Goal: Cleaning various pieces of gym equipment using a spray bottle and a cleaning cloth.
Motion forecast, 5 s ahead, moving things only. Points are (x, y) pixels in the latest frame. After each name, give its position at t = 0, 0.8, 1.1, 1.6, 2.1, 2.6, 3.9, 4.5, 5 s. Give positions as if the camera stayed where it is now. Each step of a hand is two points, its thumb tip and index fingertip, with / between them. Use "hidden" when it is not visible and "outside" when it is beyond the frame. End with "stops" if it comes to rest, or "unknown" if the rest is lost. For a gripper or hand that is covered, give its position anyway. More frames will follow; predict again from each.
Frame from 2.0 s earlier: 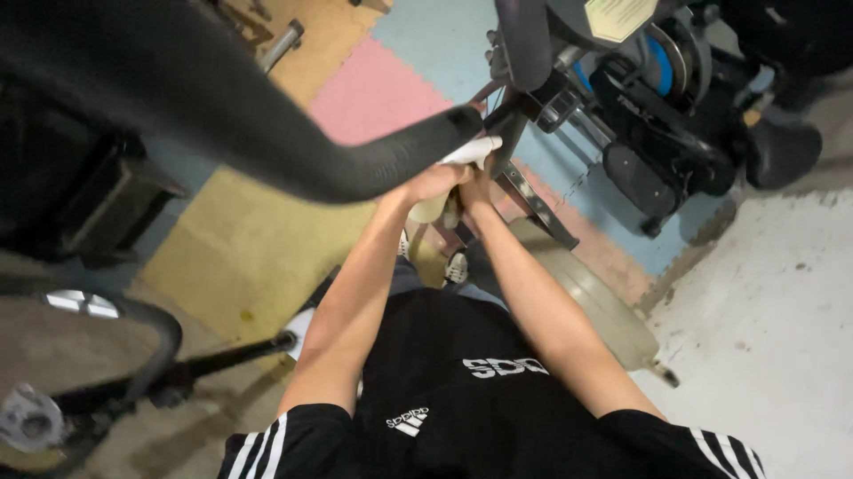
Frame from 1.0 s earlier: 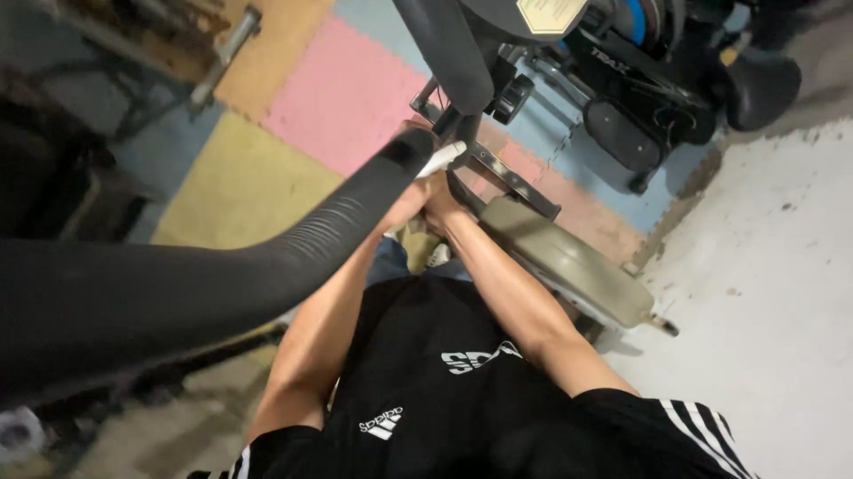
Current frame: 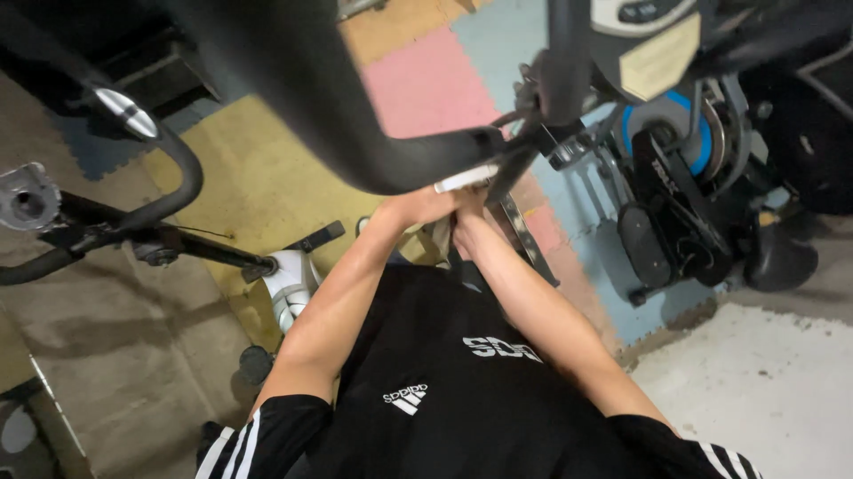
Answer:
white spray bottle: (456, 189) (338, 97) (329, 76) (261, 22) (263, 11) outside outside outside outside
brown patterned cleaning cloth: (444, 236) (413, 201) (389, 126) (350, 44) (333, 12) outside outside (601, 6) (641, 36)
left hand: (470, 194)/(484, 177) (342, 109)/(360, 60) (336, 86)/(352, 33) (269, 19)/outside (277, 10)/outside outside outside outside outside/(724, 4)
right hand: (459, 179)/(462, 173) (435, 160)/(411, 162) (428, 98)/(396, 91) (385, 13)/(349, 16) outside outside outside (620, 18)/(617, 33) (668, 54)/(660, 65)

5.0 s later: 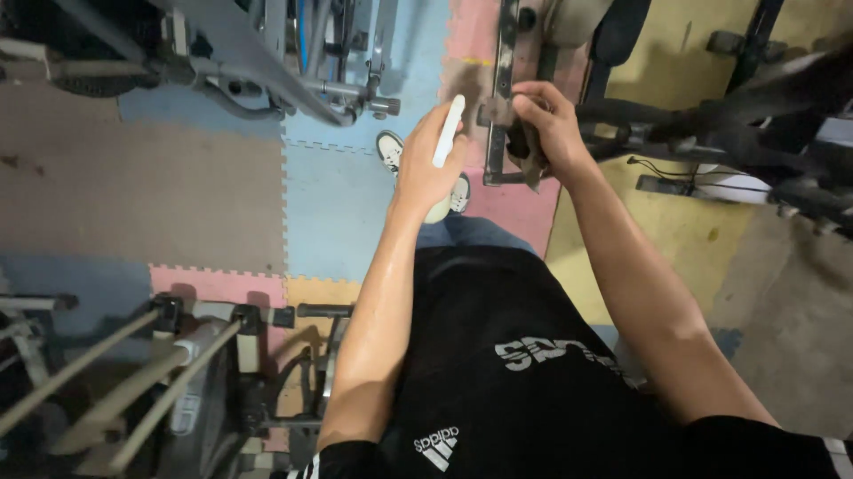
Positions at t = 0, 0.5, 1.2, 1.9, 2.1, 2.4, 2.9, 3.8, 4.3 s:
white spray bottle: (445, 153) (412, 21) outside outside outside outside outside outside outside
brown patterned cleaning cloth: (526, 144) (479, 7) outside outside outside outside outside outside outside
left hand: (457, 137)/(458, 106) outside outside outside outside outside outside outside outside
right hand: (519, 99)/(516, 93) outside outside outside outside outside outside outside outside

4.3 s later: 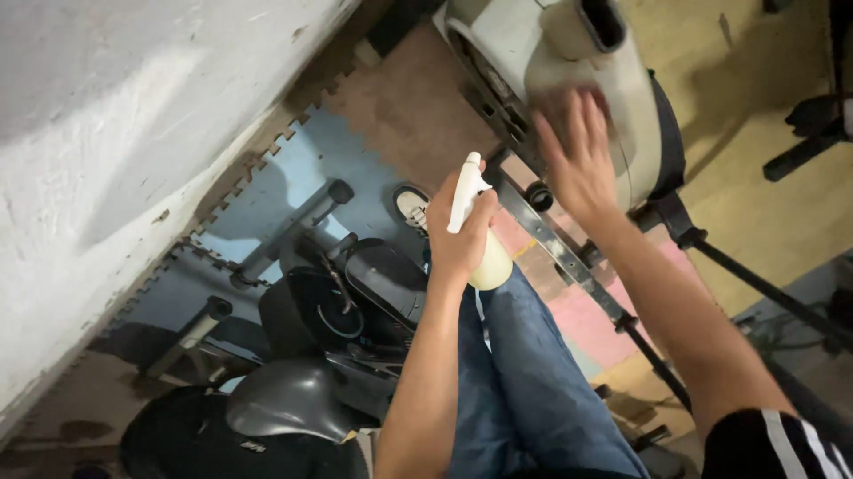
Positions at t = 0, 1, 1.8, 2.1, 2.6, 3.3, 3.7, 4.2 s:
white spray bottle: (478, 226) (571, 268) (542, 287) (530, 284) (550, 309) (531, 288) (532, 255) (533, 248)
brown patterned cleaning cloth: (566, 109) (601, 130) hidden hidden hidden (557, 194) hidden hidden
left hand: (489, 195)/(484, 167) (581, 241)/(577, 222) (546, 264)/(539, 244) (534, 263)/(527, 246) (553, 286)/(545, 269) (535, 270)/(532, 262) (539, 245)/(534, 238) (537, 238)/(534, 236)
right hand: (548, 148)/(535, 113) (563, 168)/(572, 136) (553, 150)/(556, 132) (562, 182)/(555, 156) (577, 185)/(568, 166) (568, 215)/(555, 193) (543, 180)/(537, 160) (536, 168)/(530, 148)

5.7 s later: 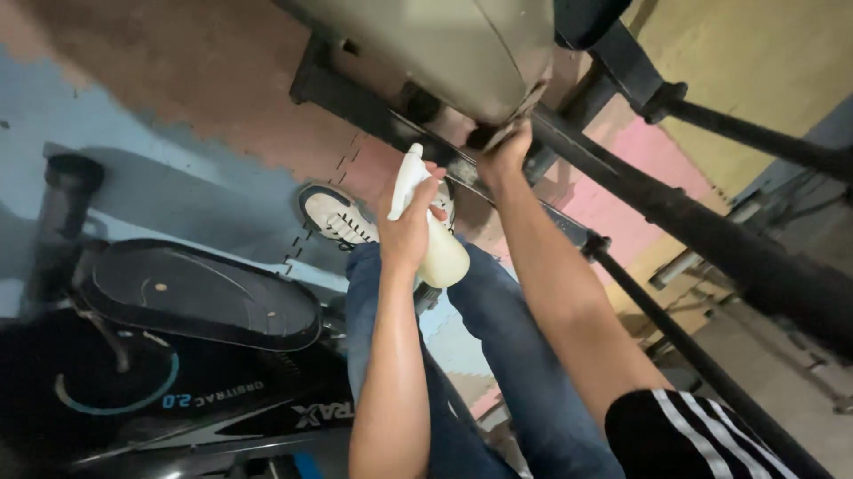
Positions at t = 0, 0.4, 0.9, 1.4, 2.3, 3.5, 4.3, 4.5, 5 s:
white spray bottle: (428, 222) (456, 209) (494, 232) (531, 224) (529, 221) (532, 235) (512, 213) (492, 213) (412, 218)
brown patterned cleaning cloth: (509, 122) (487, 132) (517, 138) (545, 164) (555, 170) (527, 156) (504, 124) (453, 150) (402, 134)
left hand: (432, 177)/(434, 165) (467, 170)/(466, 162) (515, 199)/(511, 194) (549, 196)/(544, 192) (552, 198)/(547, 188) (558, 212)/(552, 204) (533, 187)/(522, 177) (512, 182)/(503, 176) (414, 181)/(400, 177)
right hand: (522, 108)/(512, 92) (517, 121)/(491, 110) (509, 150)/(503, 120) (548, 174)/(543, 145) (566, 182)/(559, 158) (538, 154)/(543, 146) (500, 116)/(495, 109) (474, 124)/(467, 119) (394, 175)/(388, 131)

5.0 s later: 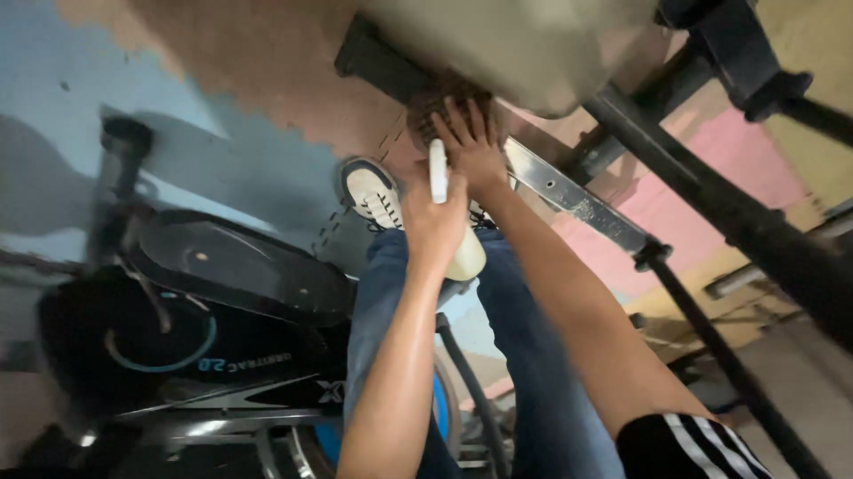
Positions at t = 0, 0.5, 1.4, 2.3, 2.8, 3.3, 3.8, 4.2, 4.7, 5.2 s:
white spray bottle: (452, 213) (354, 216) (338, 211) (423, 240) (438, 290) (487, 282) (499, 257) (482, 239) (491, 262) (472, 208)
brown patterned cleaning cloth: (450, 114) (353, 54) (366, 20) (420, 114) (530, 162) (538, 190) (564, 218) (501, 224) (503, 236) (493, 131)
left hand: (458, 174)/(443, 168) (342, 175)/(339, 175) (317, 172)/(326, 176) (413, 204)/(408, 204) (448, 247)/(439, 227) (521, 231)/(491, 223) (563, 213)/(522, 201) (550, 217)/(519, 201) (529, 252)/(522, 231) (487, 210)/(508, 189)
right hand: (438, 158)/(435, 111) (384, 95)/(338, 61) (379, 54)/(351, 16) (442, 139)/(407, 108) (541, 188)/(531, 144) (552, 217)/(543, 175) (572, 228)/(581, 199) (507, 236)/(517, 211) (512, 241)/(520, 230) (454, 124)/(494, 117)

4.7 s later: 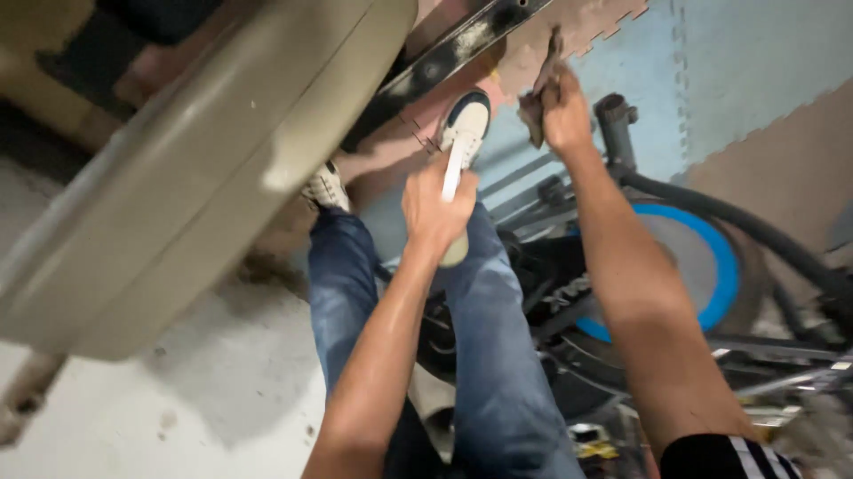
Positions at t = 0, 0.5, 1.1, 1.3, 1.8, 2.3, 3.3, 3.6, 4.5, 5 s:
white spray bottle: (453, 205) (421, 183) (451, 177) (473, 165) (535, 106) (597, 44) (622, 30) (627, 19) (647, 17) (744, 25)
brown patterned cleaning cloth: (541, 90) (438, 51) outside (464, 36) outside outside outside outside outside outside
left hand: (466, 171)/(462, 153) (433, 169)/(433, 136) (465, 163)/(466, 145) (488, 145)/(489, 127) (559, 81)/(561, 65) (636, 12)/outside outside outside outside outside
right hand: (550, 86)/(554, 62) (415, 91)/(425, 47) (483, 41)/(490, 7) (479, 76)/(467, 32) outside outside outside outside outside outside

